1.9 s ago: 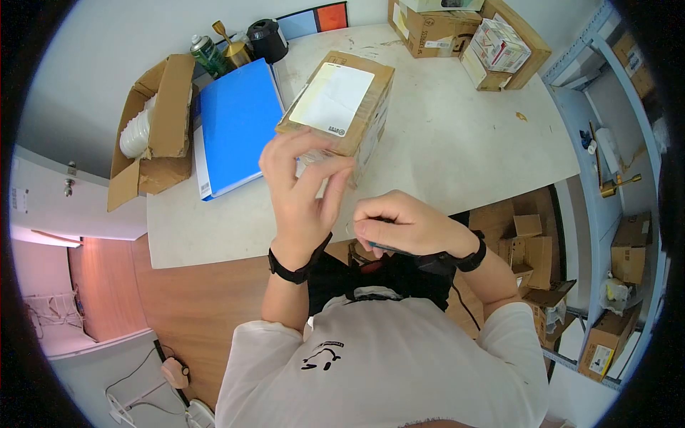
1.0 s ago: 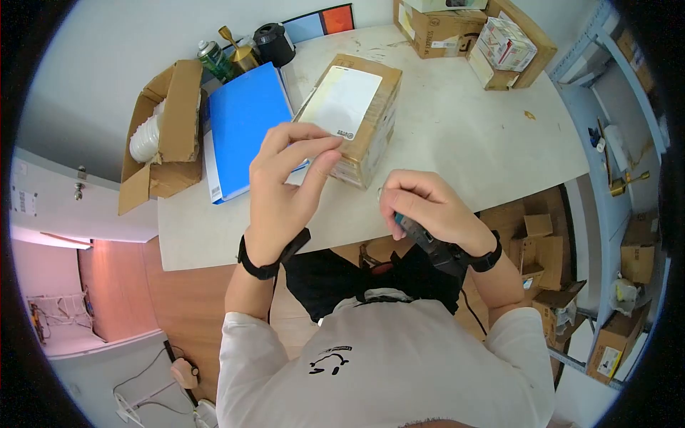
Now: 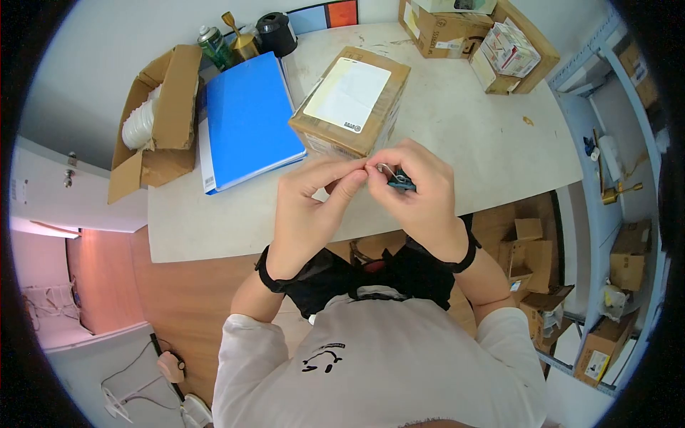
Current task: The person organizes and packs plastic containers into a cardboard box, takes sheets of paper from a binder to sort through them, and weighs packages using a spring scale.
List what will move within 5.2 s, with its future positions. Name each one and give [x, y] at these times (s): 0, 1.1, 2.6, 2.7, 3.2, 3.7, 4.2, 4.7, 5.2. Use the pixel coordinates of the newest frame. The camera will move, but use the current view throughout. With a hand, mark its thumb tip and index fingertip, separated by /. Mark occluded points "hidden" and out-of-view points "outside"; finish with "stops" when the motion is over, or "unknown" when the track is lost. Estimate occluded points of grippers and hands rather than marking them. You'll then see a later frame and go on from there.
small brown cardboard parcel with white labels and a yellowish end: [351, 102] [351, 102] [334, 121] [333, 123] [326, 136] [334, 147] [319, 144] [361, 115] [364, 118]
teal spring scale: [401, 183] [400, 193] [421, 176] [421, 172] [420, 144] [433, 128] [424, 175] [449, 183] [466, 169]
left hand: [363, 177]/[365, 161] [353, 167]/[339, 144] [309, 159]/[273, 151] [303, 167]/[270, 155] [311, 193]/[279, 160] [317, 206]/[284, 163] [261, 176]/[238, 149] [283, 148]/[293, 135] [287, 155]/[300, 139]
right hand: [370, 170]/[377, 162] [368, 164]/[372, 161] [416, 127]/[401, 122] [414, 124]/[401, 122] [397, 127]/[400, 124] [413, 116]/[416, 111] [417, 121]/[413, 122] [451, 139]/[445, 139] [447, 152]/[451, 148]

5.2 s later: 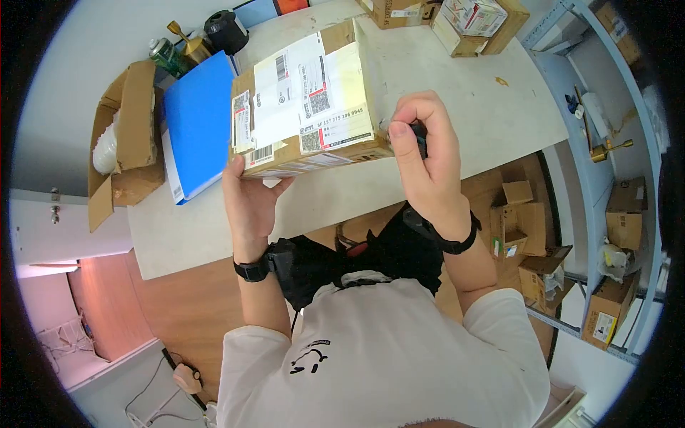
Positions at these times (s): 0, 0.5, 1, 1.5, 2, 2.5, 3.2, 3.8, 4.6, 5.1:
small brown cardboard parcel with white labels and a yellowish end: [308, 102] [329, 109] [312, 119] [316, 116] [304, 155] [318, 133] [311, 131] [311, 133] [315, 137] [318, 140]
teal spring scale: [421, 141] [432, 137] [410, 156] [405, 174] [401, 169] [389, 190] [385, 189] [380, 181] [395, 161] [395, 175]
left hand: [234, 155]/[250, 135] [303, 167]/[263, 132] [308, 161]/[214, 144] [375, 176]/[320, 130] [362, 208]/[312, 169] [376, 216]/[327, 169] [354, 191]/[333, 161] [355, 194]/[335, 167] [350, 198]/[333, 170] [345, 201]/[331, 179]
right hand: [394, 125]/[399, 119] [406, 124]/[413, 121] [389, 144]/[393, 139] [403, 131]/[403, 130] [393, 116]/[390, 117] [384, 152]/[383, 150] [381, 149]/[382, 148] [379, 139]/[381, 138] [377, 148]/[380, 147] [378, 161]/[381, 157]

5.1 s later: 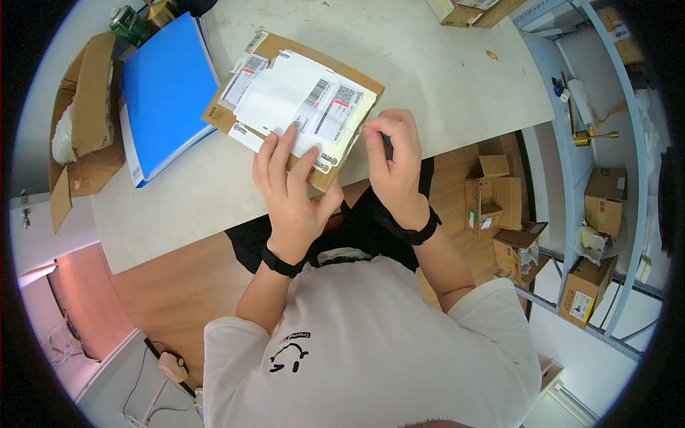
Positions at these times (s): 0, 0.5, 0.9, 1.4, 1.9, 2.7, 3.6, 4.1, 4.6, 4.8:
small brown cardboard parcel with white labels and a yellowish end: [295, 105] [292, 106] [295, 108] [300, 105] [308, 106] [315, 95] [341, 81] [587, 182] hidden outside
teal spring scale: [387, 147] [395, 144] [401, 142] [402, 123] [407, 115] [445, 117] outside hidden hidden hidden
left hand: [328, 176]/[312, 150] [326, 174]/[308, 147] [328, 173]/[306, 144] [327, 169]/[305, 138] [324, 164]/[298, 132] [297, 128]/[274, 97] [265, 88]/[252, 63] [241, 89]/[257, 85] [291, 125]/[286, 126] [289, 125]/[284, 127]
right hand: [368, 129]/[371, 125] [374, 145]/[374, 137] [380, 143]/[370, 126] [379, 130]/[366, 112] [392, 125]/[372, 111] [473, 158]/[451, 110] unknown

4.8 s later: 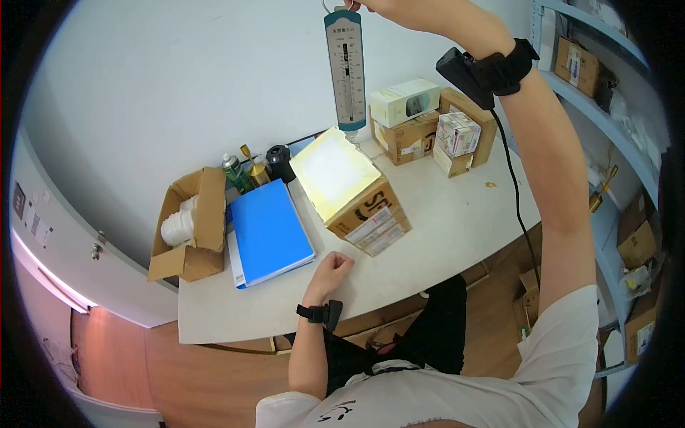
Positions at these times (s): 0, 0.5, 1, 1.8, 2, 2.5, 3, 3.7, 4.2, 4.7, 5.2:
small brown cardboard parcel with white labels and a yellowish end: [349, 190] [386, 218] [346, 199] [365, 222] [360, 219] [378, 239] [386, 216] [354, 173] [356, 181] [348, 168] [348, 168]
teal spring scale: [347, 71] [367, 84] [340, 73] [343, 96] [345, 100] [441, 191] [454, 199] [402, 220] [395, 213] [442, 228] [452, 242]
left hand: [352, 261]/[349, 264] [352, 261]/[348, 263] [352, 261]/[347, 264] [334, 251]/[338, 246] [334, 248]/[367, 247] [311, 232]/[358, 226] [356, 218]/[377, 214] [341, 191]/[338, 185] [346, 186]/[346, 189] [359, 141]/[329, 124] [402, 111]/[373, 91]
right hand: outside outside outside [326, 3]/[321, 8] [338, 17]/[334, 22] [474, 136]/[462, 145] [499, 166]/[490, 165] [393, 196]/[395, 197] [406, 173]/[402, 178] [450, 191]/[447, 196] [457, 208]/[453, 213]

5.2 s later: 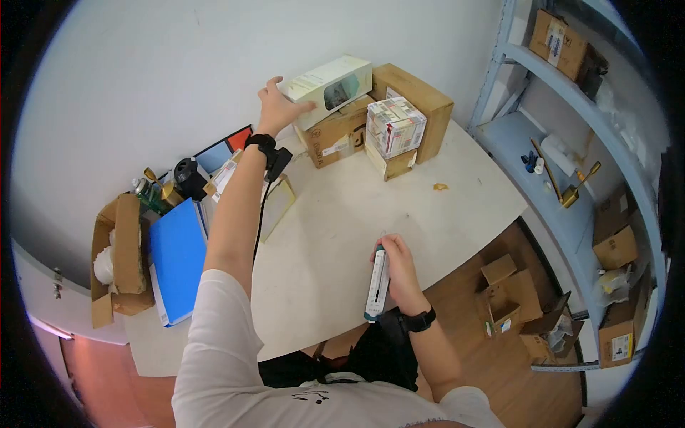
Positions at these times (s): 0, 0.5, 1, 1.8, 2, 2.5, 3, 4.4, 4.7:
teal spring scale: [377, 282] [367, 268] [322, 298] [321, 305] [316, 309] [316, 309] [311, 350] [313, 260] [284, 247]
long cream carton with a teal picture: [327, 91] [293, 197] [281, 258] [243, 293] [233, 297] [238, 305] [242, 317] [240, 306] [242, 302]
left hand: [314, 106]/[278, 81] [263, 263]/[213, 227] [290, 323]/[244, 271] [261, 325]/[210, 293] [247, 325]/[218, 301] [253, 328]/[211, 325] [262, 337]/[219, 350] [246, 351]/[185, 297] [247, 354]/[197, 288]
right hand: [384, 237]/[380, 244] [379, 215]/[371, 222] [327, 239]/[318, 245] [288, 291]/[288, 286] [283, 295]/[283, 290] [282, 295]/[279, 290] [286, 345]/[264, 353] [357, 284]/[326, 246] [372, 227]/[319, 203]

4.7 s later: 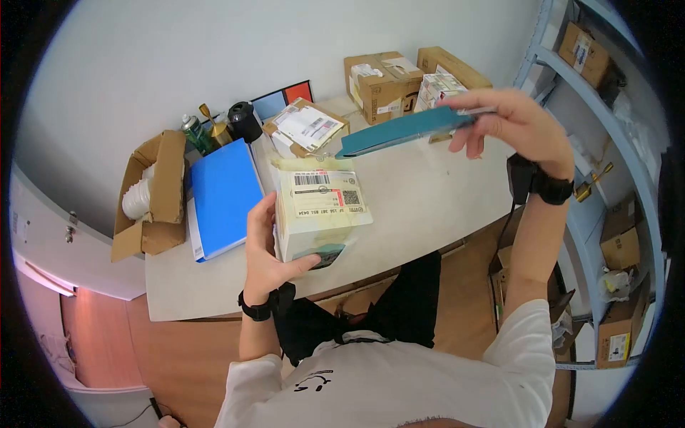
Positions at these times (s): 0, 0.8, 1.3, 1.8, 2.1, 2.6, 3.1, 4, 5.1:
teal spring scale: [405, 131] [333, 22] outside outside outside outside outside [347, 33] [369, 220]
long cream carton with a teal picture: [319, 210] [342, 193] [323, 148] [346, 183] [354, 170] [343, 166] [349, 180] [289, 164] [317, 242]
left hand: [319, 261]/[276, 192] [334, 257]/[309, 182] [338, 254]/[312, 204] [342, 262]/[324, 216] [341, 260]/[328, 216] [339, 258]/[328, 216] [339, 257]/[326, 215] [329, 191]/[255, 164] [296, 279]/[288, 209]
right hand: [473, 117]/[439, 100] outside outside outside outside outside outside outside [361, 175]/[355, 182]

